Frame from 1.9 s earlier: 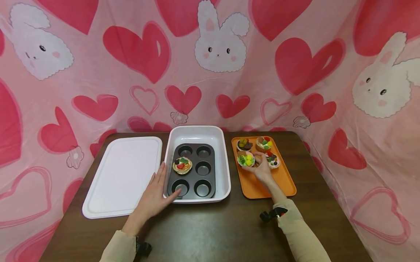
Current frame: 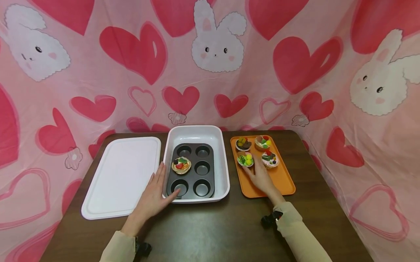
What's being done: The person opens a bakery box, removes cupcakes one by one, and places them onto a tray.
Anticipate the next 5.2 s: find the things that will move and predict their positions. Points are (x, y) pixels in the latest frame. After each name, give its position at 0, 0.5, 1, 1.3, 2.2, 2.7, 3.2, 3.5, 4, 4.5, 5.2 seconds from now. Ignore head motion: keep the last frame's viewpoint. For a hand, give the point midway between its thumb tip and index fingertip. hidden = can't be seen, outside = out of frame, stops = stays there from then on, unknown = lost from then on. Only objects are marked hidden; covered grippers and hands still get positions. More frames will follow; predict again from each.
cream cupcake with red berries and green leaf: (181, 165) (181, 165) (181, 165) (181, 165) (181, 165) (181, 166) (181, 166) (182, 167) (186, 159) (189, 157) (192, 153)
right hand: (248, 161) (244, 160) (219, 163) (204, 166) (183, 167) (180, 167) (180, 167) (181, 168) (185, 161) (190, 159) (194, 155)

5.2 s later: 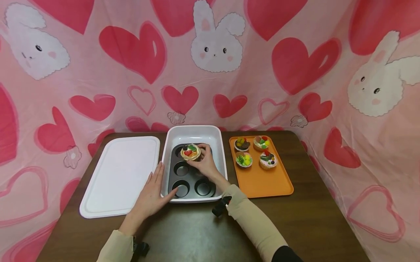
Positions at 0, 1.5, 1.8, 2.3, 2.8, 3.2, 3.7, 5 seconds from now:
cream cupcake with red berries and green leaf: (190, 153) (234, 158) (240, 160) (256, 165) (273, 172) (280, 175) (279, 177) (278, 178)
right hand: (193, 154) (237, 159) (244, 162) (258, 166) (275, 174) (282, 177) stops

